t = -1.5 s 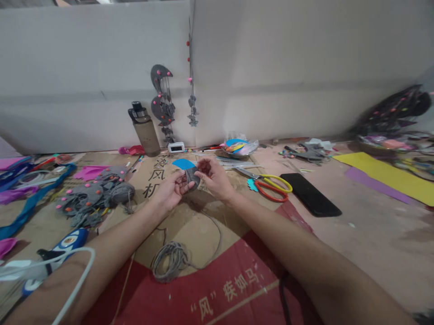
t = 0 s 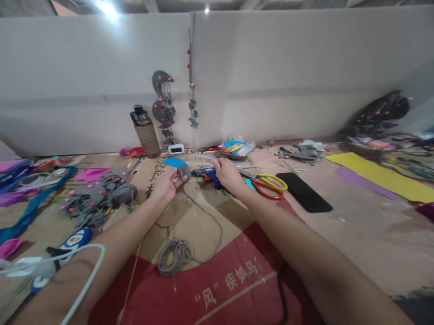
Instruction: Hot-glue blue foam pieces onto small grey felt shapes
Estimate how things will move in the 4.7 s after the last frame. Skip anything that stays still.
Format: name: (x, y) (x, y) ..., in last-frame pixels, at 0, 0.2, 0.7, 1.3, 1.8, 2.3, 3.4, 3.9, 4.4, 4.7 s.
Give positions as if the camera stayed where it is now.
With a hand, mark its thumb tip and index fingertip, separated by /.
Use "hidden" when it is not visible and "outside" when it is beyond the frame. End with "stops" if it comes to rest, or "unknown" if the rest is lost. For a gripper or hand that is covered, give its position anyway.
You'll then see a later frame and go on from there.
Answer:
blue foam crescent partly wrapped in grey: (180, 166) (176, 166) (171, 163) (172, 163) (172, 164) (172, 163) (172, 163) (176, 163) (180, 163) (183, 164)
blue hot glue gun: (211, 174) (207, 174) (205, 158) (197, 167) (197, 167) (199, 166) (209, 160) (200, 171) (220, 174) (220, 174)
right hand: (211, 164)/(214, 170) (209, 182)/(213, 181) (202, 172)/(201, 161) (195, 178)/(194, 171) (197, 178)/(195, 168) (198, 177)/(198, 165) (205, 172)/(206, 166) (199, 171)/(203, 168) (191, 165)/(192, 169) (196, 164)/(195, 166)

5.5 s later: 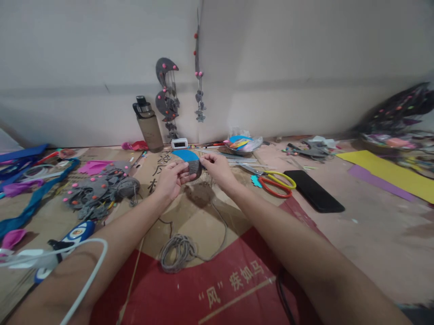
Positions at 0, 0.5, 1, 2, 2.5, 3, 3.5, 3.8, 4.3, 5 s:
blue foam crescent partly wrapped in grey: (190, 160) (190, 160) (189, 160) (193, 157) (187, 159) (192, 161) (194, 161) (193, 160) (192, 161) (163, 148)
left hand: (189, 164)/(184, 164) (189, 162)/(186, 163) (186, 162)/(187, 163) (190, 163)/(185, 161) (198, 168)/(189, 164) (189, 167)/(190, 163) (190, 164)/(190, 165) (188, 162)/(187, 165) (186, 161)/(184, 164) (158, 150)/(158, 153)
right hand: (201, 158)/(199, 163) (200, 158)/(199, 162) (196, 158)/(198, 163) (203, 157)/(201, 164) (196, 161)/(193, 166) (194, 164)/(192, 165) (194, 164)/(192, 166) (194, 165)/(192, 167) (198, 162)/(197, 166) (185, 182)/(183, 187)

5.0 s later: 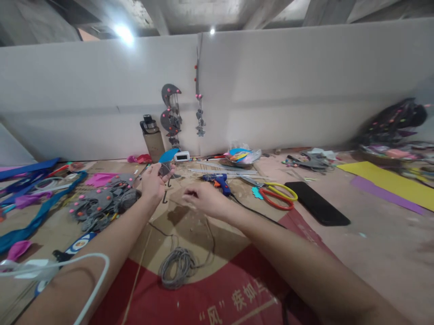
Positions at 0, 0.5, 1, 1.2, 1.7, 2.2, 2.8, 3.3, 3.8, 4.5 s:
blue foam crescent partly wrapped in grey: (167, 161) (172, 159) (173, 159) (174, 160) (179, 159) (178, 159) (178, 159) (176, 158) (176, 157) (181, 159)
blue hot glue gun: (219, 181) (216, 178) (211, 150) (203, 158) (200, 163) (201, 165) (202, 165) (206, 163) (213, 162) (220, 182)
left hand: (162, 163)/(162, 165) (166, 161)/(166, 163) (168, 162)/(170, 163) (170, 162)/(172, 163) (174, 164)/(175, 164) (173, 163)/(175, 164) (172, 163)/(173, 164) (169, 162)/(170, 164) (169, 161)/(170, 163) (177, 164)/(178, 162)
right hand: (187, 193)/(185, 198) (218, 187)/(220, 186) (209, 168)/(210, 158) (204, 173)/(202, 166) (201, 176)/(200, 170) (201, 178)/(200, 171) (202, 177)/(202, 170) (204, 176)/(203, 170) (209, 175)/(209, 172) (183, 172)/(190, 167)

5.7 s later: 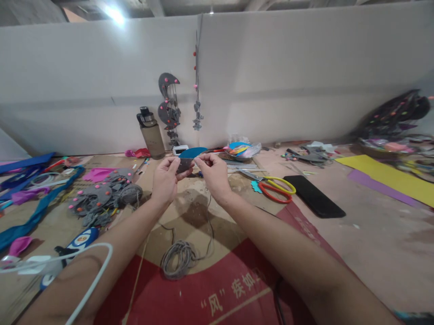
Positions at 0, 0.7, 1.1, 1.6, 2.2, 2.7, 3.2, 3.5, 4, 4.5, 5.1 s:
left hand: (180, 158)/(181, 161) (181, 158)/(186, 160) (186, 163)/(185, 160) (189, 166)/(184, 164) (189, 166)/(189, 166) (190, 167)/(190, 163) (190, 167)/(190, 167) (188, 166)/(186, 164) stops

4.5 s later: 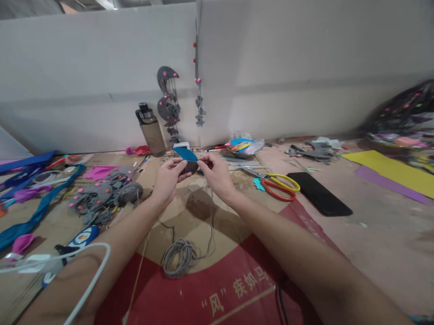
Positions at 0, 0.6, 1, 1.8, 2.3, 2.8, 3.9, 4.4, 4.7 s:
blue foam crescent partly wrapped in grey: (189, 158) (190, 159) (187, 158) (176, 155) (160, 157) (177, 159) (175, 160) (168, 159) (172, 160)
left hand: (187, 161)/(185, 161) (189, 162)/(186, 163) (186, 160)/(183, 163) (176, 157)/(173, 158) (160, 159)/(158, 161) (177, 163)/(174, 163) (173, 163)/(171, 164) (166, 162)/(164, 164) (170, 163)/(169, 164)
right hand: (200, 161)/(198, 163) (198, 162)/(198, 164) (199, 163)/(201, 158) (193, 167)/(194, 166) (188, 183)/(190, 185) (179, 185)/(179, 181) unknown

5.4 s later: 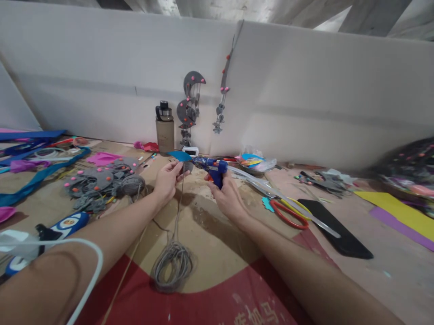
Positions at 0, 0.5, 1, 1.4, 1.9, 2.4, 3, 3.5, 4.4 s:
blue foam crescent partly wrapped in grey: (183, 160) (186, 160) (187, 161) (187, 161) (186, 160) (187, 160) (185, 159) (186, 160) (205, 164)
left hand: (183, 162)/(181, 164) (189, 165)/(186, 166) (190, 166)/(187, 166) (189, 166)/(186, 165) (190, 166)/(187, 166) (187, 164)/(185, 164) (185, 163)/(183, 163) (186, 164)/(183, 164) (204, 169)/(203, 167)
right hand: (211, 182)/(209, 174) (208, 183)/(208, 176) (208, 184)/(208, 178) (210, 184)/(210, 176) (208, 184)/(209, 178) (211, 183)/(211, 174) (214, 180)/(215, 169) (217, 179)/(218, 175) (212, 173)/(213, 176)

